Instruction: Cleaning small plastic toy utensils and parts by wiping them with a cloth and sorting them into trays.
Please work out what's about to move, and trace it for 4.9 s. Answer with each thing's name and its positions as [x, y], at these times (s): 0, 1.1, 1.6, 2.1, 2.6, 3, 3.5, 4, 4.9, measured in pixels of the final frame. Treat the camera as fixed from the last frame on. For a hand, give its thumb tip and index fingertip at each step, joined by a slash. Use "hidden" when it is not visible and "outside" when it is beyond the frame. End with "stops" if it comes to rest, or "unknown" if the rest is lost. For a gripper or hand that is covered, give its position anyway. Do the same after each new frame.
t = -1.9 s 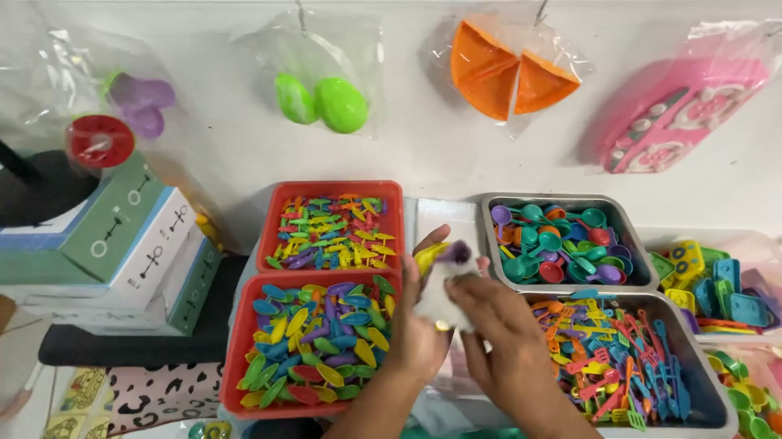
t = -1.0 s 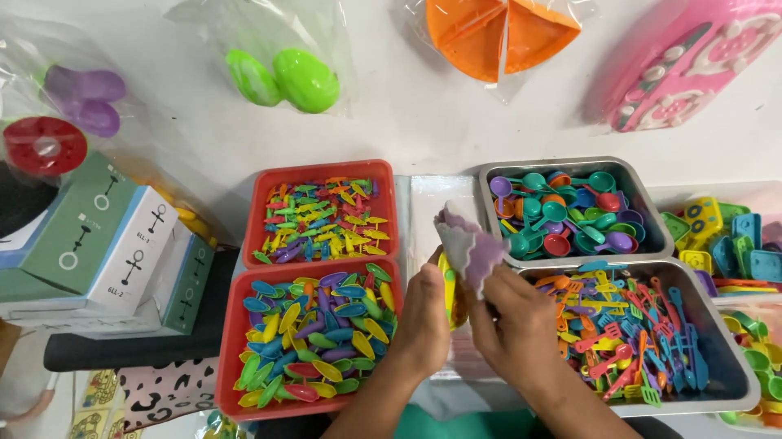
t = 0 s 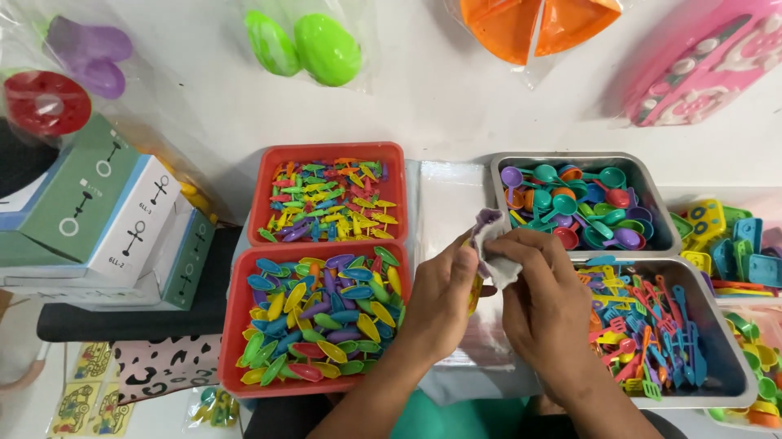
yellow toy stove: [475, 290] [469, 253] [421, 237] [420, 249] [434, 246] [463, 231] [427, 230] [408, 250] [461, 302]
white and purple cloth: [494, 248] [496, 263] [445, 280] [457, 296] [462, 272] [455, 273] [454, 273] [449, 273] [473, 253]
left hand: [467, 250]/[494, 244] [457, 253]/[489, 219] [379, 230]/[435, 199] [371, 236]/[421, 194] [397, 225]/[462, 201] [384, 236]/[467, 209] [392, 236]/[450, 195] [355, 217]/[425, 188] [442, 232]/[469, 233]
right hand: [513, 285]/[490, 246] [491, 280]/[487, 257] [463, 324]/[436, 286] [474, 325]/[453, 286] [478, 306]/[460, 266] [458, 318]/[445, 291] [447, 321]/[437, 278] [471, 327]/[447, 272] [497, 296]/[471, 244]

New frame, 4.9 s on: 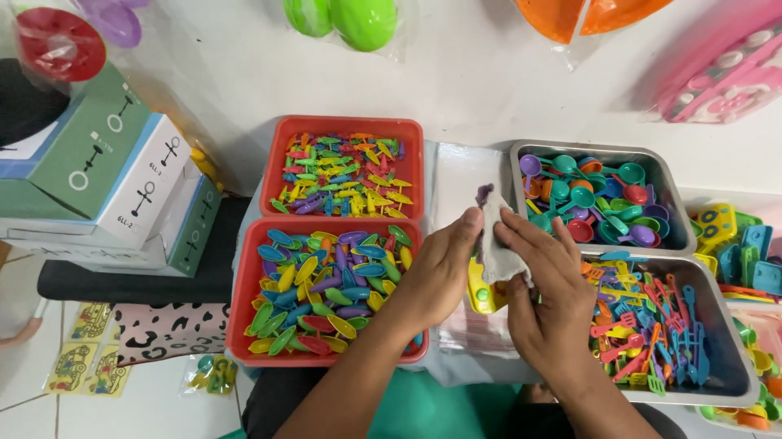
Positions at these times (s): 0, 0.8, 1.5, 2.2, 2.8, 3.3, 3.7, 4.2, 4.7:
yellow toy stove: [481, 288] [444, 259] [416, 238] [423, 232] [430, 227] [489, 229] [462, 239] [473, 239] [472, 247]
white and purple cloth: [497, 239] [492, 257] [454, 286] [489, 272] [464, 281] [519, 275] [538, 261] [496, 278] [502, 282]
left hand: [472, 215]/[491, 219] [491, 251]/[494, 193] [376, 192]/[426, 193] [456, 226]/[514, 226] [396, 193]/[433, 203] [474, 226]/[490, 168] [425, 196]/[481, 184] [459, 210]/[493, 232] [451, 209]/[502, 205]
right hand: [518, 285]/[497, 230] [482, 286]/[481, 262] [482, 336]/[446, 266] [479, 300]/[468, 244] [473, 317]/[447, 267] [523, 250]/[523, 230] [538, 263]/[540, 242] [510, 300]/[491, 251] [484, 302]/[475, 263]

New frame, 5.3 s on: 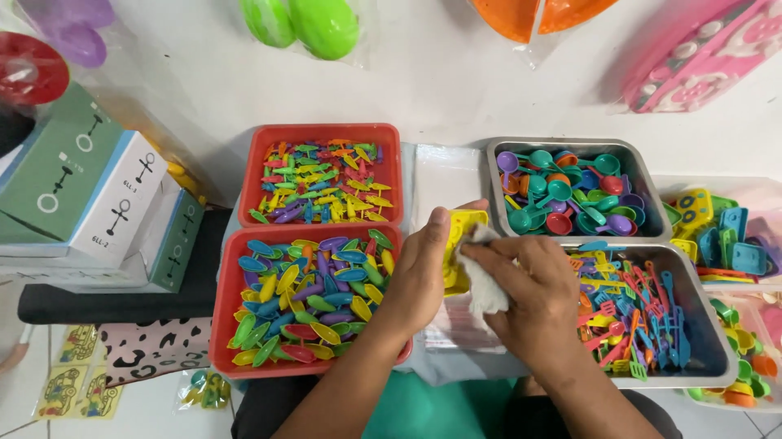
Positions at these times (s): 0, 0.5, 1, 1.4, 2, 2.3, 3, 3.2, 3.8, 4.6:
yellow toy stove: [457, 246] [455, 241] [449, 237] [468, 259] [466, 256] [468, 272] [487, 232] [468, 256] [481, 273] [478, 225]
white and purple cloth: [484, 276] [481, 290] [477, 279] [504, 263] [517, 259] [496, 273] [503, 289] [510, 287] [507, 271] [484, 287]
left hand: [441, 215]/[489, 209] [432, 211]/[482, 213] [431, 209]/[477, 202] [451, 214]/[492, 212] [447, 216]/[490, 206] [457, 225]/[502, 219] [472, 238]/[502, 200] [452, 221]/[501, 215] [472, 220]/[507, 250] [454, 221]/[494, 199]
right hand: [484, 300]/[462, 251] [489, 312]/[457, 269] [486, 295]/[461, 246] [490, 253]/[483, 233] [502, 254]/[484, 242] [482, 283]/[476, 242] [514, 299]/[484, 246] [497, 282]/[499, 238] [511, 271]/[486, 240] [482, 296]/[467, 248]

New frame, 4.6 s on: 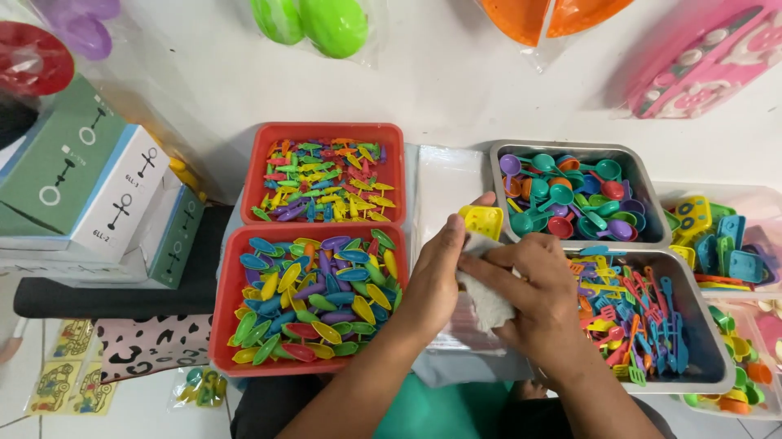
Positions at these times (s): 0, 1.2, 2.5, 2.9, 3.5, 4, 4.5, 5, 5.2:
yellow toy stove: [480, 224] [487, 237] [472, 222] [456, 231] [454, 235] [450, 237] [452, 235] [461, 230] [459, 228]
white and purple cloth: [485, 287] [510, 273] [482, 304] [473, 316] [475, 314] [485, 308] [475, 305] [479, 287] [490, 287]
left hand: [456, 220]/[495, 199] [471, 230]/[500, 207] [455, 237]/[483, 185] [419, 217]/[463, 175] [427, 233]/[472, 185] [417, 226]/[462, 181] [415, 219]/[466, 181] [428, 228]/[470, 180] [434, 231]/[470, 181]
right hand: [483, 296]/[469, 248] [491, 262]/[494, 235] [470, 302]/[453, 265] [463, 318]/[448, 279] [465, 321]/[445, 291] [465, 307]/[450, 276] [463, 305]/[452, 269] [462, 283]/[463, 259] [486, 282]/[502, 233]

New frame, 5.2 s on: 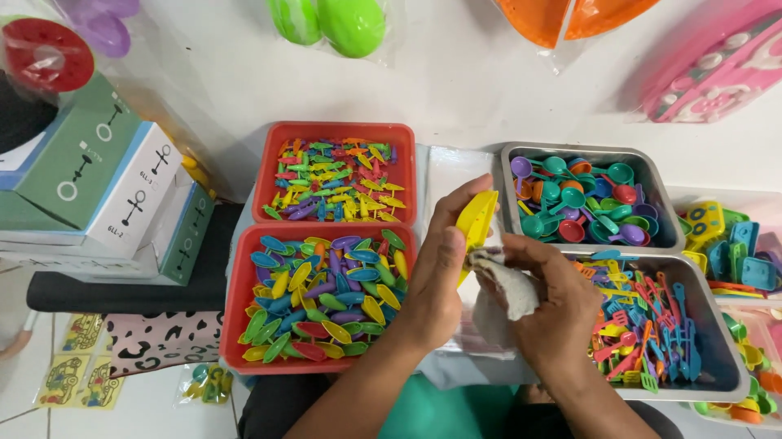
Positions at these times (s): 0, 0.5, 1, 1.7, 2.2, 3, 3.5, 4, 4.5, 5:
yellow toy stove: [475, 229] [492, 230] [488, 229] [495, 254] [499, 237] [499, 270] [488, 255] [500, 265] [491, 252] [459, 247]
white and purple cloth: [502, 290] [508, 297] [496, 310] [526, 274] [507, 304] [535, 281] [518, 288] [525, 284] [530, 288] [569, 245]
left hand: [451, 232]/[486, 183] [478, 247]/[503, 196] [469, 244]/[496, 192] [476, 233]/[517, 206] [476, 232]/[513, 207] [486, 239]/[530, 224] [476, 234]/[506, 201] [493, 240]/[525, 216] [484, 231]/[506, 200] [486, 235]/[459, 218]
right hand: [497, 285]/[515, 237] [492, 286]/[497, 261] [505, 308]/[492, 274] [516, 264]/[509, 249] [491, 299]/[491, 282] [520, 275]/[532, 260] [511, 271]/[500, 261] [519, 253]/[513, 259] [516, 260]/[527, 241] [590, 221]/[605, 207]

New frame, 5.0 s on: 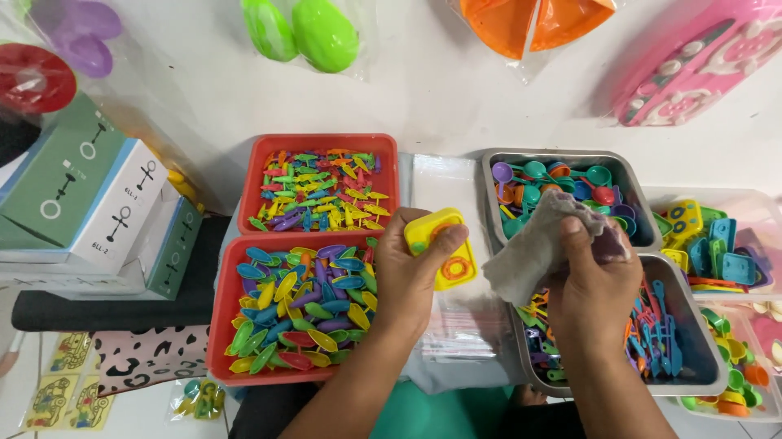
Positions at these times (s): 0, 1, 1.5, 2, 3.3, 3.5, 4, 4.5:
yellow toy stove: [441, 249] [510, 214] [502, 217] [506, 215] [462, 281] [465, 284] [417, 244] [412, 231]
white and purple cloth: [547, 244] [537, 209] [518, 204] [535, 215] [483, 235] [478, 232] [445, 253] [433, 269]
right hand: [566, 220]/[580, 206] [536, 231]/[537, 203] [524, 238]/[522, 205] [523, 249]/[527, 211] [473, 260]/[483, 218] [497, 251]/[499, 221] [467, 283]/[465, 255] [429, 301]/[425, 282]

